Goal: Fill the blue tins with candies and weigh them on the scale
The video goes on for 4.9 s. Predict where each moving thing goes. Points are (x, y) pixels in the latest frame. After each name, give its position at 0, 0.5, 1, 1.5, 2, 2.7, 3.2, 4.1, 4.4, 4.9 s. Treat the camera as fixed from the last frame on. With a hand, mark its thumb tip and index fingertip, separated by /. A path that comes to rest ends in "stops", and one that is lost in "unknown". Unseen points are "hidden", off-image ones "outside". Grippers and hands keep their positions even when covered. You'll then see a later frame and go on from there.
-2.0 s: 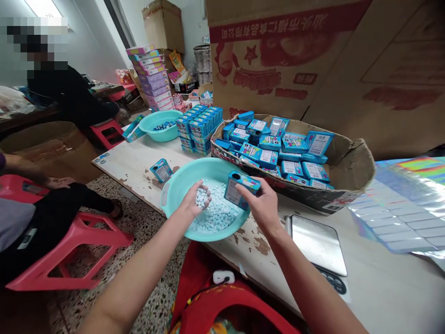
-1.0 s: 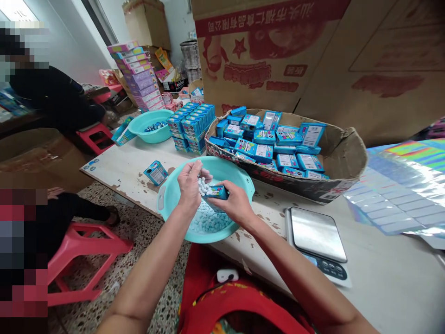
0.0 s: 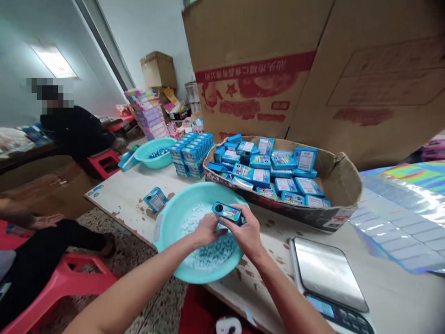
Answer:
blue candy tin: (227, 213) (225, 212) (227, 210) (209, 221) (206, 222) (207, 219) (213, 221) (333, 252) stops
left hand: (223, 229)/(225, 218) (230, 252)/(232, 244) (202, 261)/(195, 263) (185, 198)/(186, 207) (185, 192)/(188, 203) (189, 191)/(192, 199) (207, 215)/(203, 206) (223, 267)/(219, 258) (224, 261)/(218, 261) (202, 218)/(205, 220)
right hand: (222, 217)/(227, 207) (223, 214)/(227, 206) (224, 210)/(230, 203) (206, 228)/(209, 219) (200, 232)/(203, 220) (201, 228)/(204, 217) (206, 230)/(209, 218) (359, 260)/(370, 243) (424, 284)/(428, 276) (348, 262)/(362, 240)

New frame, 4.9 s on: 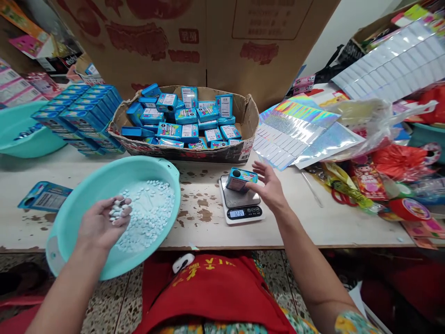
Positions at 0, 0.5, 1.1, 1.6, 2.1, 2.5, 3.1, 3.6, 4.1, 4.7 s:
blue candy tin: (241, 180) (165, 187) (137, 196) (137, 195) (153, 192) (179, 182) (139, 200) (140, 198) (141, 197) (242, 181)
left hand: (116, 200)/(119, 201) (49, 162)/(76, 188) (59, 171)/(92, 186) (55, 178)/(84, 182) unknown
right hand: (245, 182)/(254, 164) (150, 198)/(150, 184) (119, 211)/(124, 192) (116, 212)/(123, 191) (138, 205)/(145, 184) (161, 196)/(171, 175) (117, 216)/(121, 198) (122, 214)/(125, 196) (126, 216)/(133, 192) (242, 182)/(250, 168)

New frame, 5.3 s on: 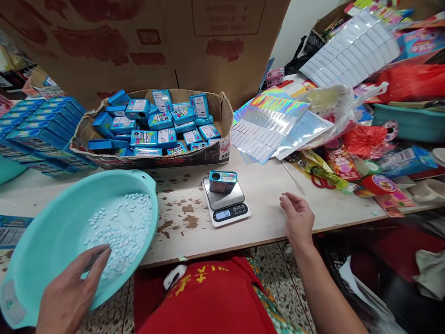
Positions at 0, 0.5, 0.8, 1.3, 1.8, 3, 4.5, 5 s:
blue candy tin: (222, 182) (222, 182) (222, 182) (216, 177) (102, 224) (225, 187) (225, 187) (142, 207)
left hand: (95, 269)/(116, 253) (113, 255)/(119, 250) (129, 253)/(130, 235) (116, 267)/(120, 261) outside (100, 253)/(104, 241) unknown
right hand: (284, 197)/(287, 194) (283, 205)/(286, 201) (273, 201)/(276, 196) (204, 187)/(214, 173) (83, 252)/(88, 231) (236, 185)/(244, 168) (258, 199)/(265, 187) (140, 225)/(121, 210)

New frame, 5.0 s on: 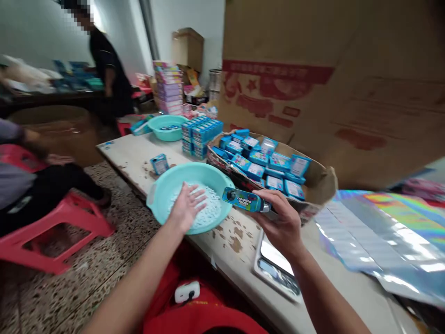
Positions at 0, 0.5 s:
blue candy tin: (243, 199) (200, 191)
left hand: (186, 181)/(199, 185) (183, 185)/(183, 183)
right hand: (248, 207)/(251, 193) (200, 196)/(200, 186)

